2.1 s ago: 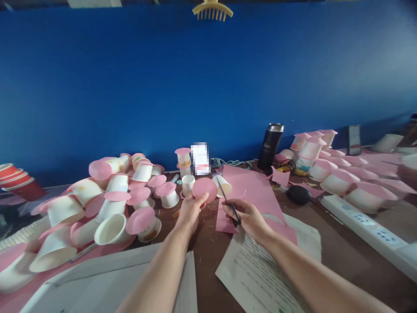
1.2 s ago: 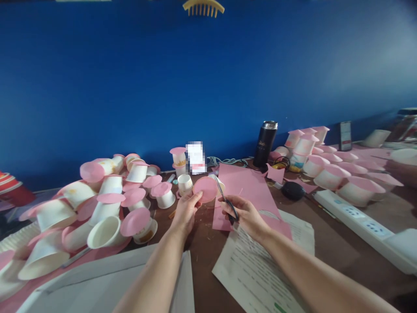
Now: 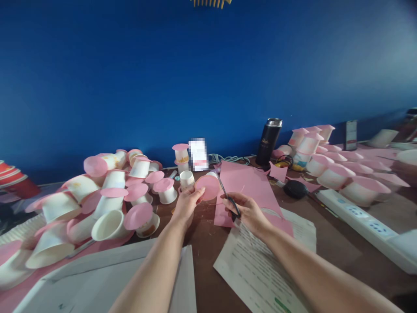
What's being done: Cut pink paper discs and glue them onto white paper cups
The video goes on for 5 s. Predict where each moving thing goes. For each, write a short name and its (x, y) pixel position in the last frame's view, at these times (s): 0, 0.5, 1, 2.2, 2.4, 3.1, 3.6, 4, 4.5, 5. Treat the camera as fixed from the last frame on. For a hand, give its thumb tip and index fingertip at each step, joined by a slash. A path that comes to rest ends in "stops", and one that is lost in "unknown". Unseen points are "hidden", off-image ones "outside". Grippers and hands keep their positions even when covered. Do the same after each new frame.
pink paper disc: (207, 188) (207, 187) (207, 188) (201, 187) (201, 188) (203, 189) (202, 189) (201, 188) (195, 186) (195, 188)
black-handled scissors: (227, 197) (227, 198) (227, 198) (224, 202) (224, 201) (225, 201) (224, 201) (224, 200) (224, 204) (226, 182)
left hand: (205, 187)/(205, 190) (206, 187)/(205, 190) (205, 187)/(204, 190) (202, 185)/(200, 184) (202, 186)/(201, 185) (203, 186)/(202, 185) (203, 185)/(202, 184) (203, 184)/(199, 183) (198, 184)/(191, 182) (198, 187)/(193, 184)
right hand: (223, 200)/(220, 198) (222, 200)/(220, 199) (222, 201)/(221, 199) (220, 205)/(220, 206) (220, 205)/(217, 205) (220, 205)/(216, 203) (219, 205)/(217, 203) (218, 204)/(218, 204) (217, 206)/(218, 205) (218, 182)/(220, 186)

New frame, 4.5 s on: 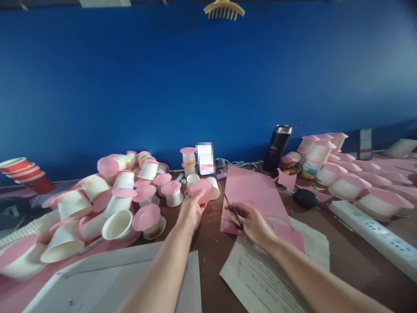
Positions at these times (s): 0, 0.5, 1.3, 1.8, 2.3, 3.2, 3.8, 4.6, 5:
pink paper disc: (202, 190) (202, 192) (192, 186) (194, 187) (193, 189) stops
black-handled scissors: (232, 210) (234, 188) (221, 195) (216, 199) (215, 203) stops
left hand: (205, 188)/(198, 186) (205, 191)/(200, 188) (195, 185)/(191, 188) stops
right hand: (225, 212)/(225, 211) (227, 188)/(228, 192) (215, 197)/(215, 194) (211, 203)/(211, 199) (208, 204)/(209, 203) stops

